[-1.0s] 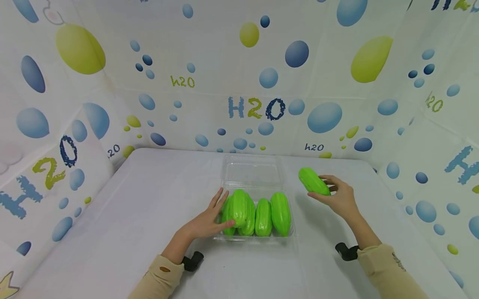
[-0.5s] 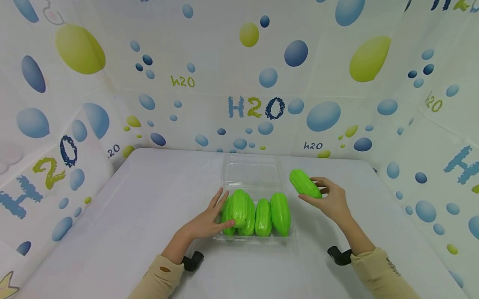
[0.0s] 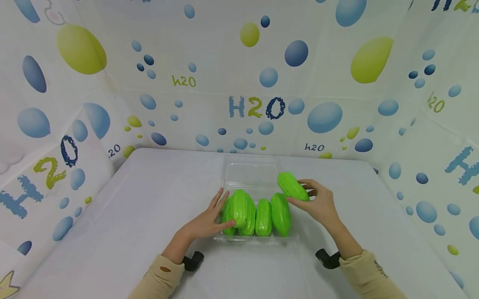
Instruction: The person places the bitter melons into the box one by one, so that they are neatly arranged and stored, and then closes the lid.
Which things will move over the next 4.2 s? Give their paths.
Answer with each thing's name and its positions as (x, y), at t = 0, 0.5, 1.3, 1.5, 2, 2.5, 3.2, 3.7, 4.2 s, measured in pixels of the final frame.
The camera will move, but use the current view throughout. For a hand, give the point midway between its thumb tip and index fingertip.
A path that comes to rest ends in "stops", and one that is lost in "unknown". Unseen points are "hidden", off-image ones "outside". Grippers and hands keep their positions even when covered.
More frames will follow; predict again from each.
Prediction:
green bitter melon: (293, 188) (282, 190) (266, 196) (264, 198) (261, 201) (257, 205) stops
right hand: (286, 191) (276, 193) (258, 199) (256, 200) (253, 202) (250, 201) (259, 195) (278, 185) (283, 175)

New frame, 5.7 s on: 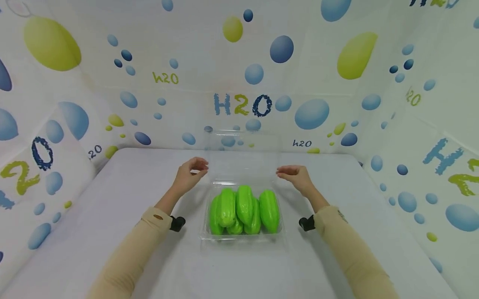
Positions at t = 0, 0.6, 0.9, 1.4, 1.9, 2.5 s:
clear plastic box with hinged lid: (243, 198) (243, 209) stops
left hand: (202, 167) (198, 194) (199, 198) (195, 208) (198, 231) (199, 232)
right hand: (272, 172) (275, 192) (276, 198) (280, 213) (278, 233) (279, 233)

